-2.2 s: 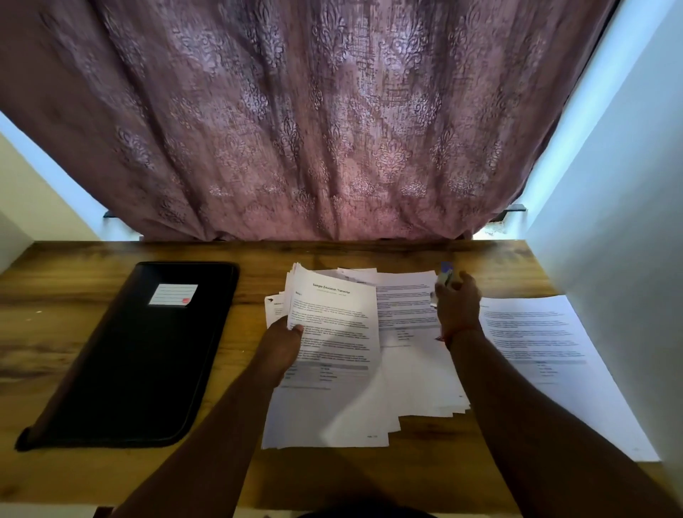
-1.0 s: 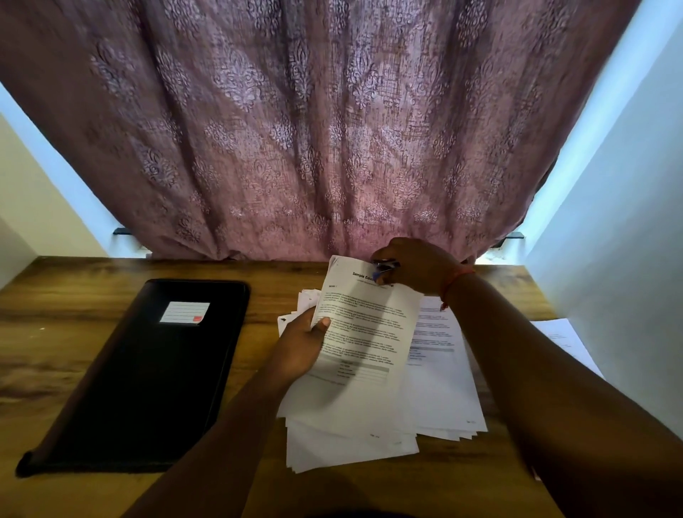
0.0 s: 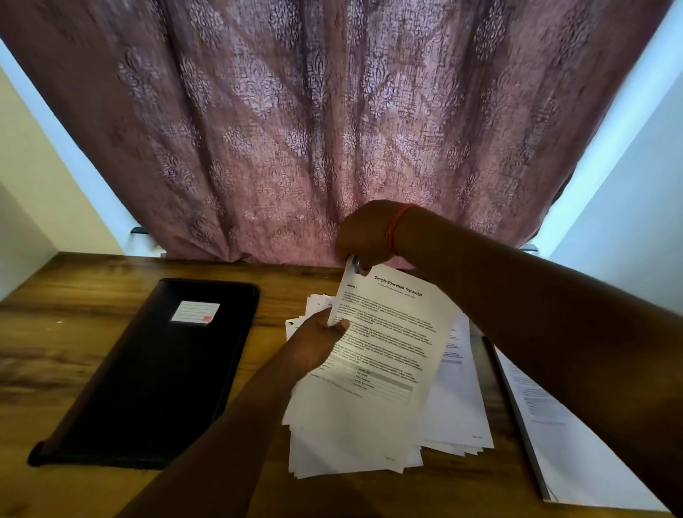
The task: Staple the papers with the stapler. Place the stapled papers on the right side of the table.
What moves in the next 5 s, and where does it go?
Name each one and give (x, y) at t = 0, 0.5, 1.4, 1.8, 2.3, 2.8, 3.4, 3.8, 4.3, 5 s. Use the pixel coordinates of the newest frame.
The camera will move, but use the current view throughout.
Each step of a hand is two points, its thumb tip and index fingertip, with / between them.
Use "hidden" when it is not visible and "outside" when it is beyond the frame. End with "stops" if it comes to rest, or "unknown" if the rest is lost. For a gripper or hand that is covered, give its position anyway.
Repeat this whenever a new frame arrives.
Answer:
small blue and silver stapler: (355, 263) (370, 292) (390, 332) (390, 341) (389, 351) (388, 362) (388, 362) (388, 362) (341, 363) (455, 345)
printed document with title page: (376, 358) (369, 360) (323, 346) (348, 337) (480, 356) (549, 407) (577, 406) (569, 407) stops
loose stack of printed papers: (432, 395) (432, 395) (432, 395) (432, 395) (432, 395) (432, 395) (432, 395) (385, 372) (344, 374) (353, 377)
left hand: (349, 317)/(351, 309) (346, 317)/(345, 307) (291, 324)/(295, 318) (317, 315)/(322, 312) (446, 328)/(452, 316) (535, 379)/(532, 373) (479, 362)/(471, 358) (366, 369)/(365, 340) (329, 378)/(328, 358) (328, 385)/(321, 362)
right hand: (360, 269)/(349, 260) (352, 257)/(347, 259) (380, 339)/(383, 336) (402, 317)/(385, 323) (550, 316)/(522, 328) (617, 399)/(613, 384) (505, 371)/(506, 355) (437, 372)/(446, 350) (355, 361)/(359, 336) (460, 361)/(465, 348)

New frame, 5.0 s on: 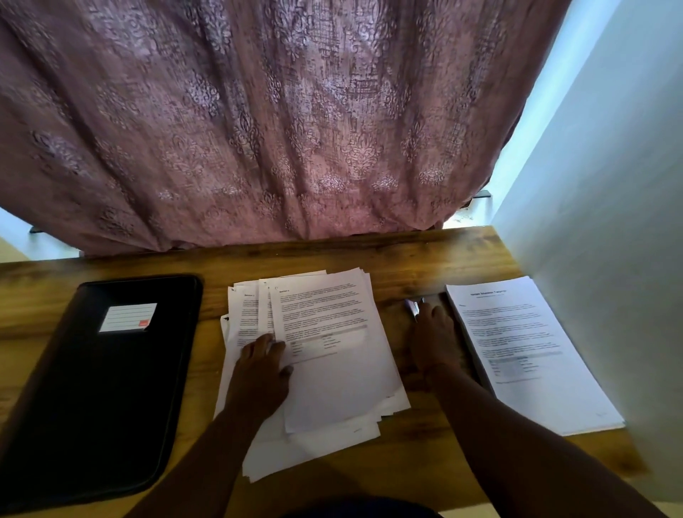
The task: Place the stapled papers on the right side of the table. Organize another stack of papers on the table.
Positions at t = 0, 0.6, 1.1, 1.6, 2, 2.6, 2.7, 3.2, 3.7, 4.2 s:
printed paper sheet: hidden hidden hidden hidden hidden hidden hidden hidden (309, 347) (318, 284)
left hand: (289, 372)/(279, 349) (286, 345)/(276, 337) (315, 348)/(318, 344) (278, 339)/(261, 317) (279, 340)/(270, 330) (281, 340)/(274, 330) (288, 339)/(285, 330) (308, 340)/(307, 330) (298, 338)/(296, 336) (325, 281)/(319, 277)
right hand: (420, 324)/(424, 310) (321, 360)/(331, 338) (333, 329)/(336, 307) (326, 333)/(321, 324) (319, 322)/(319, 319) (325, 323)/(330, 291) (322, 322)/(323, 288) (330, 321)/(330, 311) (335, 326)/(337, 315) (306, 324)/(305, 324)

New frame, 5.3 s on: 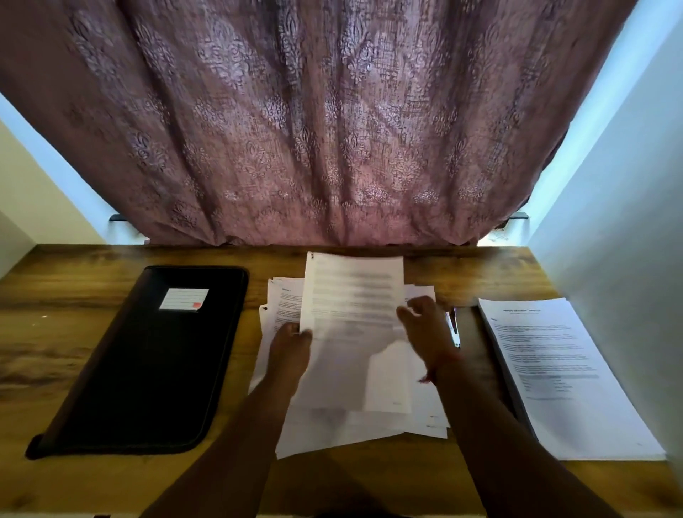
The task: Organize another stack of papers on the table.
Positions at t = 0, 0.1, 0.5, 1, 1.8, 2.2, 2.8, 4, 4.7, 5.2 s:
loose stack of printed papers: (352, 379) (352, 379) (346, 358) (354, 356) (353, 356) (352, 355) (350, 355) stops
left hand: (308, 329)/(306, 325) (318, 335)/(316, 331) (373, 348)/(375, 341) (318, 334)/(321, 331) (325, 339)/(320, 334) (325, 327)/(321, 330) (338, 329)/(337, 327) (321, 334)/(319, 326) (280, 344)/(270, 337) (283, 341)/(267, 335)
right hand: (391, 308)/(400, 307) (377, 320)/(387, 317) (377, 333)/(385, 312) (364, 337)/(364, 332) (367, 340)/(366, 327) (364, 337)/(362, 323) (351, 325)/(355, 327) (360, 324)/(357, 318) (358, 326)/(355, 323) (360, 329)/(357, 324)

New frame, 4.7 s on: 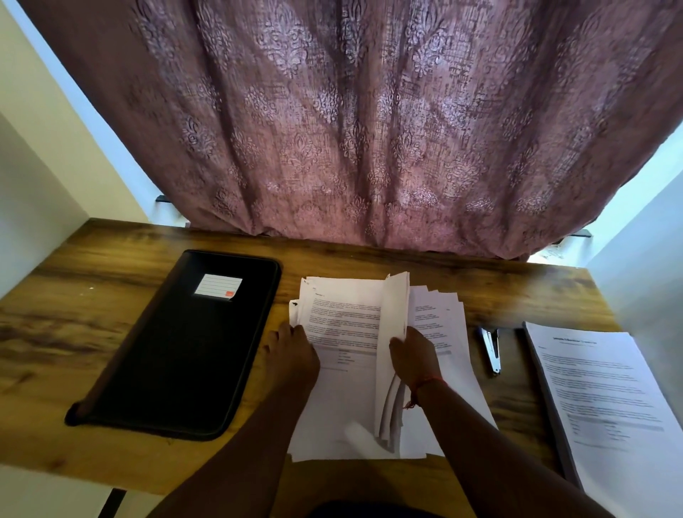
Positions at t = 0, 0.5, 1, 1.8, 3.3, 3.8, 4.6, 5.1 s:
few printed paper sheets: hidden hidden hidden hidden hidden hidden (320, 331) (316, 281)
left hand: (309, 344)/(299, 336) (312, 341)/(296, 332) (305, 337)/(297, 331) (340, 340)/(315, 323) (327, 339)/(305, 318) (335, 343)/(325, 331) (328, 339)/(318, 332) (308, 273)/(304, 269)

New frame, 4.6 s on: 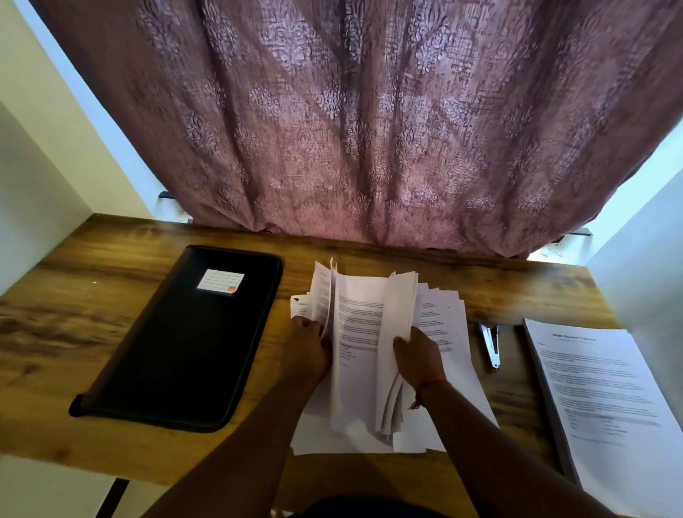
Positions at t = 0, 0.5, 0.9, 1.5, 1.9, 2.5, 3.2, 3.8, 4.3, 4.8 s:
loose stack of printed papers: (380, 364) (381, 368) (383, 379) (381, 374) (379, 368) (383, 367) (385, 366) (389, 366) stops
few printed paper sheets: (321, 326) (317, 275) (357, 220) (374, 356) (369, 347) hidden hidden hidden hidden hidden
left hand: (329, 334)/(319, 327) (310, 267)/(306, 263) (325, 238)/(325, 226) (351, 338)/(343, 318) (359, 340)/(361, 328) (330, 343)/(316, 328) (327, 336)/(317, 322) (335, 345)/(322, 310) (332, 341)/(319, 318) (335, 326)/(329, 317)
right hand: (397, 336)/(396, 328) (393, 331)/(392, 326) (392, 321)/(396, 342) (432, 322)/(420, 308) (377, 333)/(381, 327) (391, 345)/(397, 329) (392, 350)/(396, 335) stops

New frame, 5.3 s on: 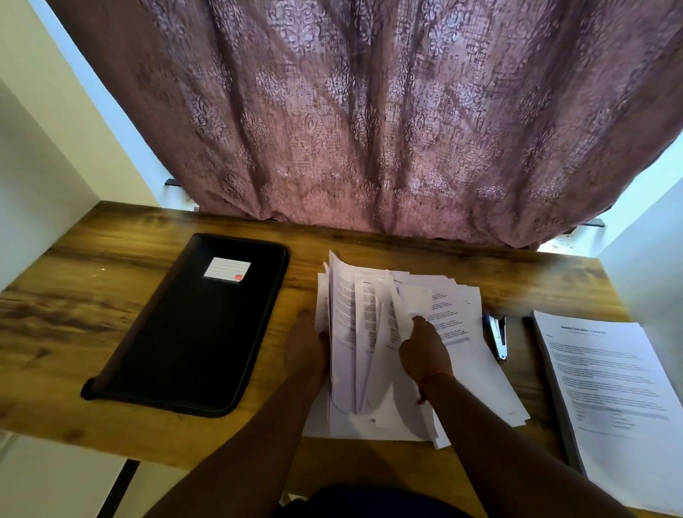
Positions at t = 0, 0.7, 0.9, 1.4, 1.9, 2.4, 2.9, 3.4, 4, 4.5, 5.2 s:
left hand: (332, 315)/(327, 317) (330, 324)/(325, 325) (333, 322)/(333, 326) (346, 333)/(331, 322) (341, 330)/(332, 326) (337, 311)/(341, 330) (332, 324)/(334, 328) (323, 314)/(329, 321) (335, 299)/(338, 318) (342, 314)/(341, 315) (338, 303)/(339, 314)

